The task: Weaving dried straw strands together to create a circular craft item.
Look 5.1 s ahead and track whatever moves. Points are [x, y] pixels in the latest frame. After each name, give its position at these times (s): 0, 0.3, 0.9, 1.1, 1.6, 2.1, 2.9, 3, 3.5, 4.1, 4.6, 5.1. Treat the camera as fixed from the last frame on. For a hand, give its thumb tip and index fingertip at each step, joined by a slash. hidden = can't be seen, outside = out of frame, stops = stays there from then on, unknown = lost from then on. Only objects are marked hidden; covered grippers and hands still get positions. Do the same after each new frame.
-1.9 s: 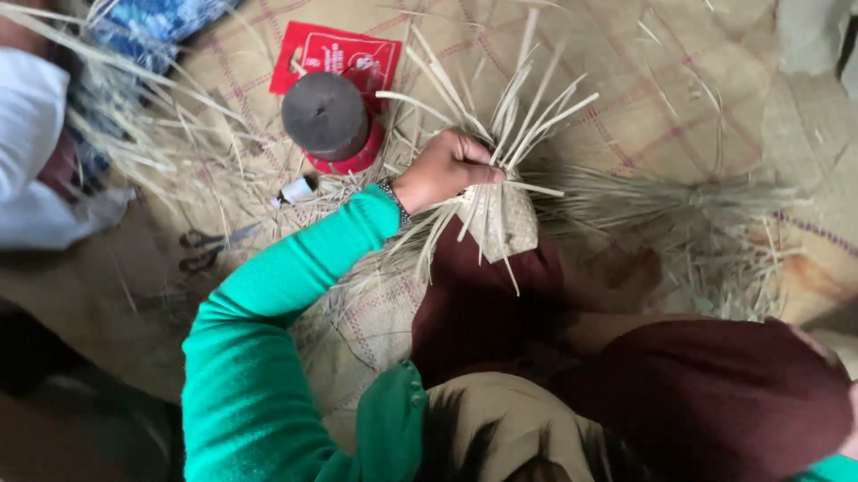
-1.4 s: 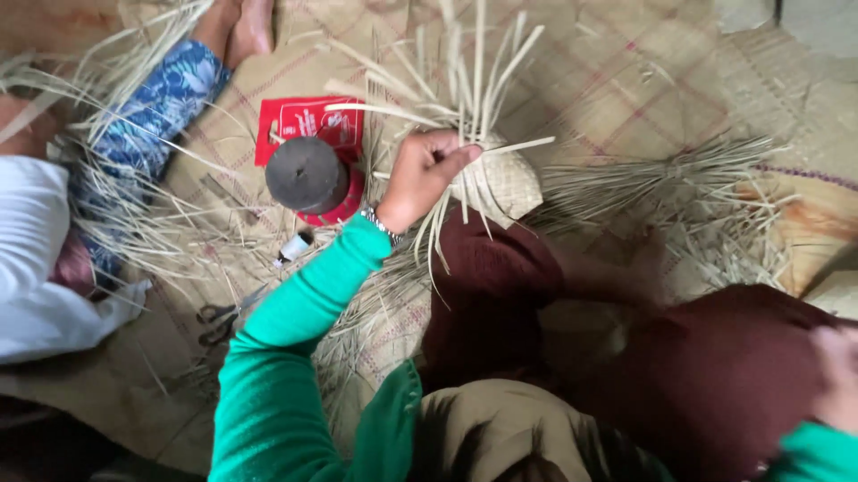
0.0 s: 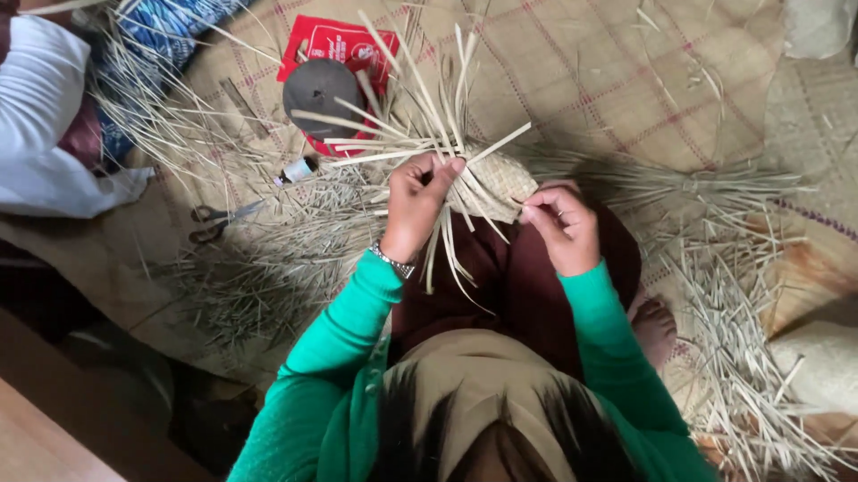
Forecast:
partly woven straw basket: [488, 182] [489, 188] [473, 222] [464, 225] [464, 226] [466, 230] [485, 226] stops
left hand: [461, 164]/[447, 191] [464, 169]/[451, 196] [468, 221]/[457, 217] [463, 222]/[456, 219] [460, 224]/[461, 220] [450, 200]/[452, 215] [460, 217]/[452, 210] [459, 216]/[453, 214] [458, 224]/[462, 225] [474, 229]/[484, 224] [470, 230]/[474, 232] [473, 232]/[479, 232]
right hand: [527, 211]/[528, 206] [513, 227]/[515, 223] [495, 231]/[498, 224] [472, 220]/[471, 216] [469, 223]/[465, 216] [476, 225]/[466, 218] [506, 219]/[508, 207] [509, 215]/[511, 206] [492, 222]/[493, 214] [484, 220]/[465, 207] [474, 248]/[488, 246] [489, 241]/[481, 239]

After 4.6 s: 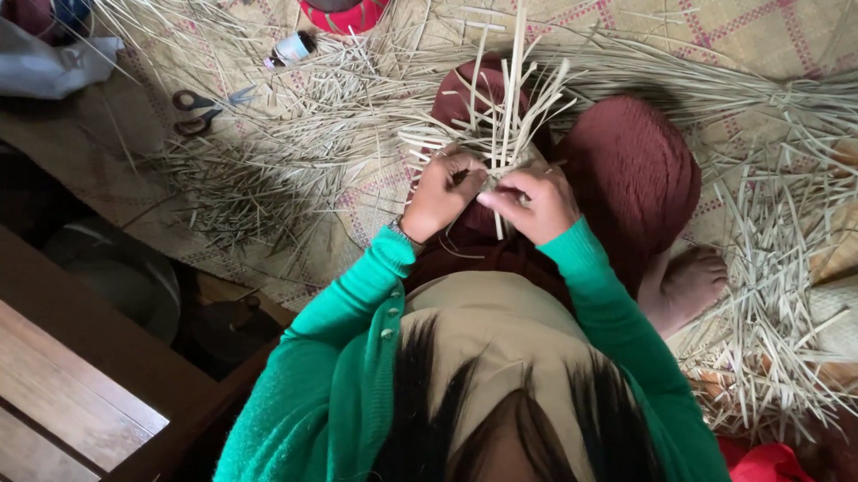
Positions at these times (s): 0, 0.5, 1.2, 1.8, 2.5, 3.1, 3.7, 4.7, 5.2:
partly woven straw basket: [501, 166] [500, 169] [500, 173] [499, 177] [495, 177] [494, 181] [499, 185] [495, 186] [500, 191]
left hand: [482, 174]/[487, 176] [487, 178]/[493, 177] [491, 185]/[494, 185] [489, 180]/[488, 188] [486, 179]/[483, 181] [481, 182]/[485, 182] [485, 186]/[489, 187] [487, 188]/[486, 195] [485, 186]/[490, 198]
right hand: [486, 195]/[503, 194] [504, 186]/[495, 184] [507, 181]/[501, 179] [513, 178]/[519, 180] [506, 173]/[499, 178] [492, 179]/[492, 180] [497, 174]/[499, 178] [497, 169]/[492, 170] [497, 180]/[500, 172]

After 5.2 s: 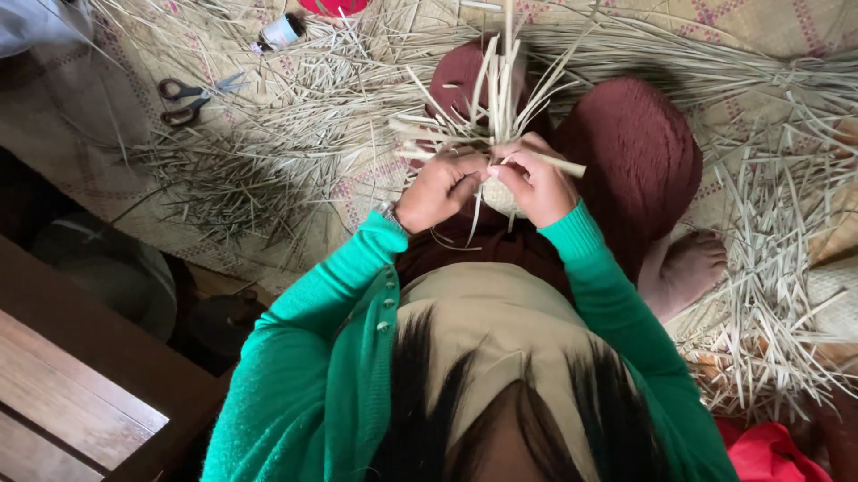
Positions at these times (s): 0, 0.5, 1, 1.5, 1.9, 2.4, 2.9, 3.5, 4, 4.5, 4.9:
partly woven straw basket: [496, 177] [493, 170] [497, 173] [502, 173] [495, 170] [500, 172] [494, 178] [485, 170] [483, 170] [491, 166] [513, 142]
left hand: [481, 172]/[485, 184] [477, 167]/[481, 177] [488, 178]/[486, 179] [496, 178]/[493, 187] [488, 170]/[485, 166] [494, 176]/[497, 169] [476, 167]/[470, 173] [466, 178]/[467, 167] [451, 176]/[461, 175] [466, 178]/[471, 178] [495, 167]/[500, 174]
right hand: [493, 165]/[496, 157] [497, 183]/[489, 186] [497, 153]/[492, 156] [501, 165]/[503, 153] [500, 178]/[494, 179] [498, 172]/[498, 166] [491, 177]/[491, 172] [488, 186]/[480, 189] [496, 193]/[477, 190] [502, 195]/[479, 189] [500, 186]/[510, 186]

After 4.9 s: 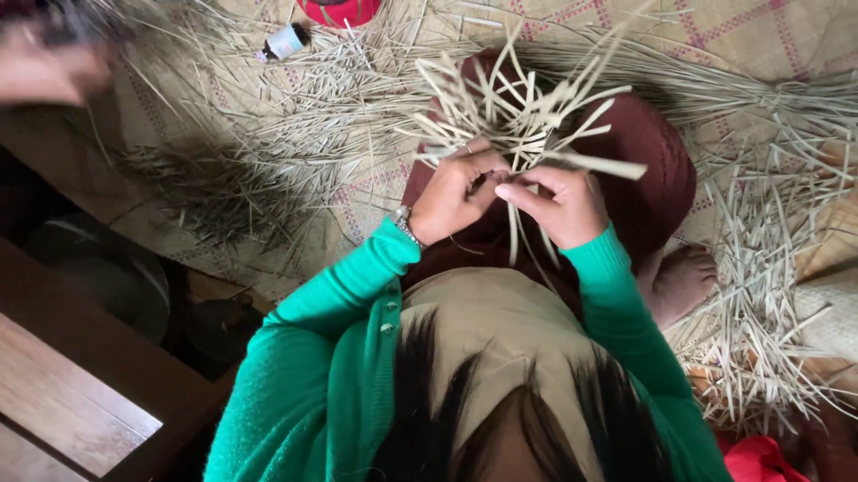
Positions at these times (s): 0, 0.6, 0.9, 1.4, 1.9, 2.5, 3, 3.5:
partly woven straw basket: [520, 150] [521, 151] [518, 153] [515, 157] [514, 160] [508, 157] [502, 173] [498, 170]
left hand: [502, 175]/[507, 181] [494, 175]/[501, 177] [487, 175]/[497, 173] [496, 179]/[501, 172] [497, 175]/[496, 175] [489, 168]/[490, 173] [493, 190]/[491, 189] [482, 180]/[487, 184]
right hand: [506, 193]/[515, 193] [505, 183]/[503, 178] [506, 182]/[498, 176] [519, 175]/[518, 170] [528, 169]/[532, 167] [495, 186]/[497, 168] [496, 189]/[501, 184] [492, 190]/[487, 191]

